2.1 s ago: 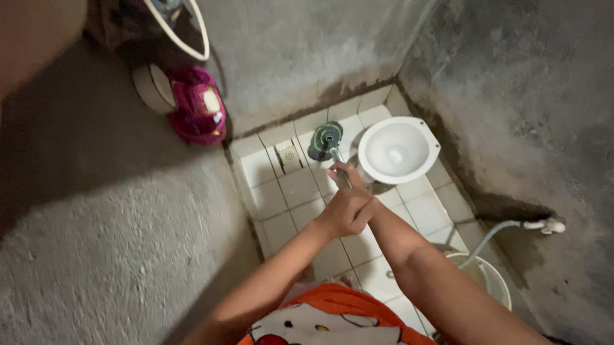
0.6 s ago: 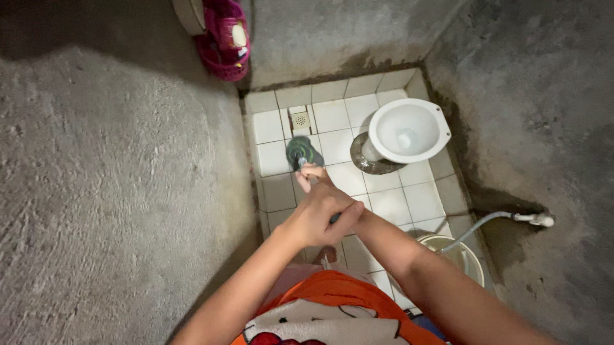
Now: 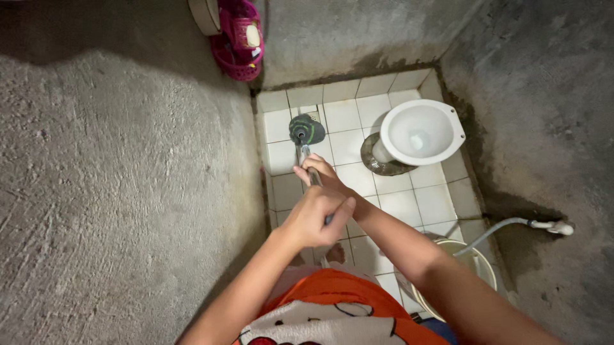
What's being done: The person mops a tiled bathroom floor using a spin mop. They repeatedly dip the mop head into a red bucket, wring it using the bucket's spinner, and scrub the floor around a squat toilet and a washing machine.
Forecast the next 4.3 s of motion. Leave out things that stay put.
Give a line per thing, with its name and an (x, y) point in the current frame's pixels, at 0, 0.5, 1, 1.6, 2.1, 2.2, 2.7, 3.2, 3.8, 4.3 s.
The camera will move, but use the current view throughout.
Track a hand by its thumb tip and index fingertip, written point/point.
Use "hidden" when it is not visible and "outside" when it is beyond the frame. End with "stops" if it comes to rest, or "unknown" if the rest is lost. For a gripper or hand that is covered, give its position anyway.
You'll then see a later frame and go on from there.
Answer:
spin mop with green head and metal handle: (303, 132) (303, 179) (287, 150) (281, 124) (318, 154) (329, 165) (377, 165) (374, 172) (367, 141) (370, 116)
left hand: (349, 204)/(333, 218) (379, 264)/(352, 277) (352, 193)/(332, 207) (342, 188)/(333, 195) (337, 196)/(326, 216) (335, 197)/(327, 222) (348, 152)/(338, 180) (391, 113)/(400, 112) (422, 138)/(432, 140) (385, 129)/(393, 136)
right hand: (297, 172)/(308, 174) (301, 211)/(299, 211) (290, 172)/(293, 173) (295, 172)/(296, 157) (295, 193)/(292, 179) (301, 200)/(301, 188) (334, 169)/(334, 165) (372, 145)/(373, 128) (410, 143)/(410, 154) (372, 127)/(375, 131)

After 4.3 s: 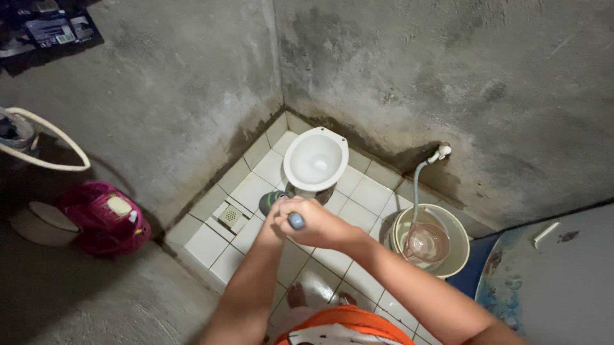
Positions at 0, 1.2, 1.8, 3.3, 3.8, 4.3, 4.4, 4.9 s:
spin mop with green head and metal handle: (272, 202) (262, 136) (243, 152) (249, 129) (254, 157) (270, 181) (278, 185) (330, 224)
left hand: (290, 194)/(300, 194) (262, 178)/(266, 160) (207, 167)/(211, 154) (202, 160)/(200, 156) (202, 166)/(201, 158) (172, 192)/(159, 177) (177, 195)/(161, 183) (234, 212)/(214, 204)
right hand: (279, 223)/(284, 224) (251, 177)/(253, 172) (201, 186)/(207, 182) (202, 184)/(204, 177) (231, 192)/(238, 186) (237, 213)/(239, 214) (241, 219)/(245, 218) (276, 244)/(276, 243)

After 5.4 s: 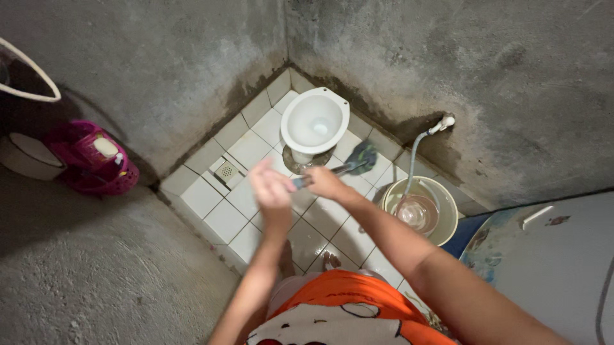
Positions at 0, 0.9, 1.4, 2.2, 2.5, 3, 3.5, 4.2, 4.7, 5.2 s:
spin mop with green head and metal handle: (360, 160) (340, 151) (357, 160) (369, 160) (343, 133) (365, 143) (392, 186) (354, 184) (322, 173) (339, 193)
left hand: (268, 171)/(271, 160) (313, 155)/(318, 156) (322, 153)/(327, 149) (311, 141)/(316, 139) (330, 151)/(334, 149) (361, 134)/(364, 128) (336, 132)/(342, 131) (280, 160)/(289, 161) (277, 155)/(285, 151) (264, 136)/(274, 136)
right hand: (308, 186)/(309, 181) (296, 172)/(303, 168) (327, 177)/(328, 177) (317, 169)/(324, 164) (311, 168)/(315, 156) (334, 164)/(334, 158) (340, 179)/(340, 177) (294, 189)/(301, 187) (285, 181)/(287, 176) (292, 189)/(296, 186)

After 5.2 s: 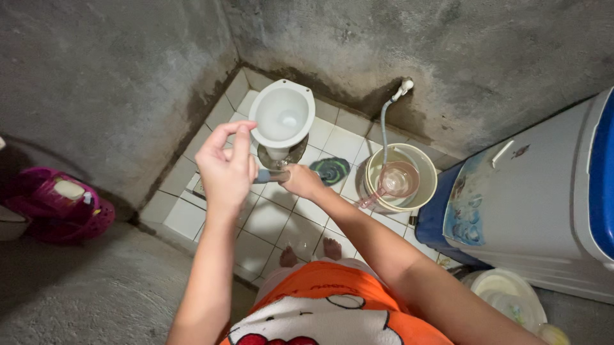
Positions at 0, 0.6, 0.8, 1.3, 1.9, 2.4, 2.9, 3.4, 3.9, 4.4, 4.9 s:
spin mop with green head and metal handle: (328, 172) (340, 185) (327, 181) (304, 171) (365, 214) (423, 262) (392, 237) (336, 190) (366, 215) (430, 263) (416, 254)
left hand: (245, 129)/(255, 128) (250, 155)/(261, 154) (240, 160)/(251, 157) (269, 142)/(278, 137) (265, 96)/(277, 105) (326, 176)/(332, 183) (306, 153)/(315, 158) (275, 119)/(286, 124) (252, 109)/(265, 115) (316, 161)/(326, 164) (297, 155)/(308, 157)
right hand: (280, 182)/(283, 179) (291, 197)/(291, 194) (275, 197)/(279, 196) (270, 190)/(270, 188) (298, 197)/(300, 197) (350, 237)/(350, 233) (324, 216)/(324, 208) (280, 189)/(282, 187) (299, 205)/(301, 203) (351, 233)/(356, 230) (332, 226)/(338, 221)

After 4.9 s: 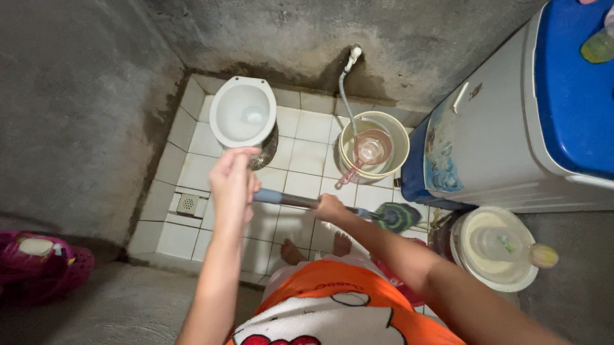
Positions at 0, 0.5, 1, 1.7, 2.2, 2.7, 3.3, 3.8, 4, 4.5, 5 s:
spin mop with green head and metal handle: (393, 217) (294, 186) (293, 184) (386, 213) (395, 212) (309, 192) (283, 190) (370, 204) (404, 213) (408, 219) (307, 193)
left hand: (246, 152)/(258, 152) (220, 157)/(232, 152) (210, 140)/(225, 136) (237, 146)/(250, 149) (222, 147)/(235, 146) (102, 150)/(124, 149) (122, 117)/(141, 116) (212, 132)/(224, 129) (265, 144)/(274, 143) (278, 157)/(287, 157) (174, 167)/(193, 165)
right hand: (313, 210)/(319, 204) (254, 202)/(256, 199) (259, 199)/(258, 196) (317, 213)/(320, 209) (303, 208)/(303, 200) (231, 207)/(237, 203) (234, 198)/(236, 190) (300, 204)/(301, 201) (330, 206)/(330, 203) (335, 212)/(336, 209) (253, 205)/(255, 205)

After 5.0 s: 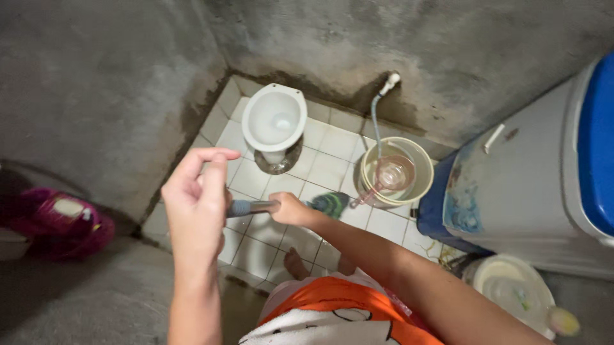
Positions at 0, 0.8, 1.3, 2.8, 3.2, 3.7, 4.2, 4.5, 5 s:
spin mop with green head and metal handle: (328, 205) (340, 211) (426, 250) (263, 182) (300, 205) (237, 193) (186, 170) (211, 168) (251, 205)
left hand: (220, 156)/(236, 157) (188, 138)/(199, 139) (299, 176)/(305, 174) (160, 134)/(166, 126) (142, 142)/(156, 141) (76, 170)/(90, 164) (158, 183)/(160, 176) (146, 186)/(152, 178) (184, 340)/(188, 323)
right hand: (271, 207)/(273, 208) (281, 220)/(283, 217) (349, 241)/(351, 242) (239, 204)/(240, 203) (257, 219)/(262, 220) (209, 219)/(211, 218) (200, 205)/(188, 210) (227, 228)/(237, 218) (278, 280)/(276, 274)

